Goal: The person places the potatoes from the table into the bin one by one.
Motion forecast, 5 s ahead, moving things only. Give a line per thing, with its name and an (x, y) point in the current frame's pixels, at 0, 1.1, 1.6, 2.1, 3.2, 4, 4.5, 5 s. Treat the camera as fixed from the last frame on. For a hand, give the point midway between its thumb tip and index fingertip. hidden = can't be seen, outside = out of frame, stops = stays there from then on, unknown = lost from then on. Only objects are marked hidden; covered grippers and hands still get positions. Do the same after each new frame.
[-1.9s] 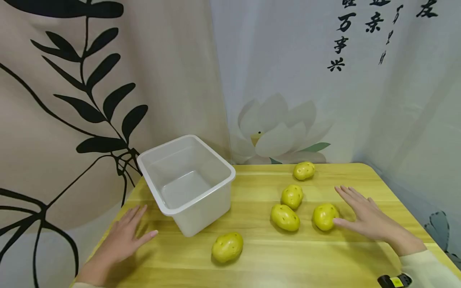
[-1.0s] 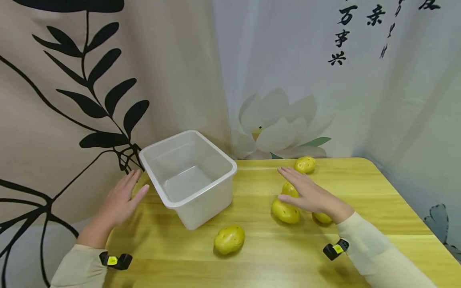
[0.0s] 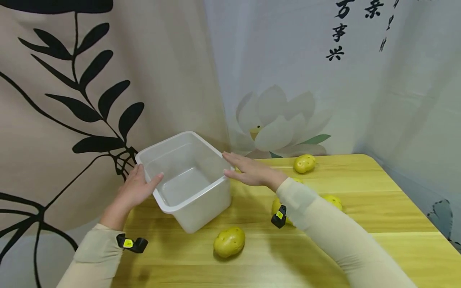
white plastic bin: (187, 179) (183, 184) (182, 185) (178, 187) (177, 191) (180, 200) (195, 206) (206, 210)
yellow potato: (229, 242) (229, 242) (229, 242) (229, 242) (229, 242) (229, 242) (248, 245) (260, 249)
left hand: (147, 167) (144, 168) (146, 167) (145, 166) (144, 170) (146, 178) (158, 183) unknown
right hand: (221, 163) (215, 177) unknown

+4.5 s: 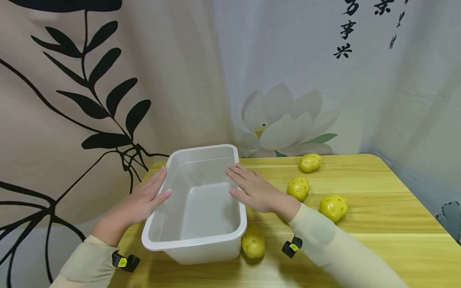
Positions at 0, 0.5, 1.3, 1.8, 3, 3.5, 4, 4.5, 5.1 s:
white plastic bin: (200, 203) (211, 207) (228, 211) (237, 213) (223, 218) stops
yellow potato: (253, 242) (264, 247) (284, 253) (293, 257) (290, 253) stops
right hand: (224, 180) (236, 184) (253, 194) unknown

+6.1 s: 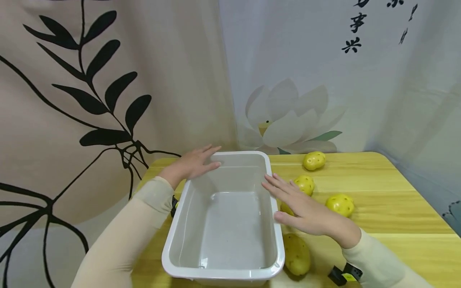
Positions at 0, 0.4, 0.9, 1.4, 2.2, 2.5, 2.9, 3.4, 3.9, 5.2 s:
yellow potato: (339, 206) (339, 206) (339, 206) (339, 206) (339, 206) (339, 206) (339, 206) (336, 202) (338, 196) (342, 188)
right hand: (263, 199) (274, 197) (315, 192) (325, 194) (318, 205) (317, 207) (318, 207) (318, 204) (321, 195) (328, 183)

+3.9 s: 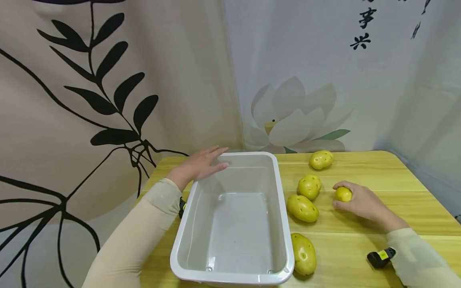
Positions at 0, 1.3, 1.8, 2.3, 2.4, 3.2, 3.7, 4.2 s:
yellow potato: (346, 196) (350, 188) (351, 189) (350, 186) (348, 185) (341, 181) (335, 180) (326, 179)
right hand: (328, 195) (335, 183) (336, 182) (332, 181) (331, 180) (323, 175) (319, 174) (312, 173)

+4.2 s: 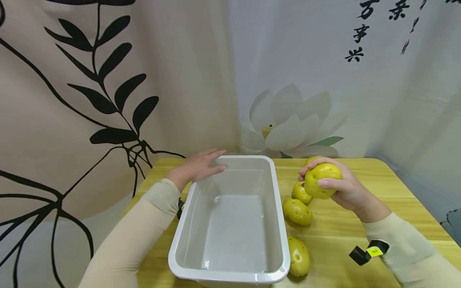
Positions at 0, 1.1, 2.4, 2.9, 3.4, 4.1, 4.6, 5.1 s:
yellow potato: (323, 181) (285, 190) (236, 216) (227, 220) (210, 236) (213, 241) (213, 242) (244, 266)
right hand: (309, 176) (267, 190) (221, 228) (213, 235) (197, 250) stops

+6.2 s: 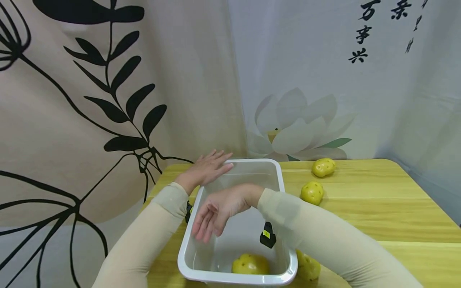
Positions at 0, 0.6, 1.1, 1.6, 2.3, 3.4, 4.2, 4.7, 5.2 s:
yellow potato: (308, 265) (308, 265) (308, 265) (308, 265) (308, 265) (308, 265) (308, 265) (310, 259) (312, 253)
right hand: (201, 234) (197, 206) (221, 170) (290, 158) (319, 180) (305, 223) (297, 248) (294, 254) (298, 248)

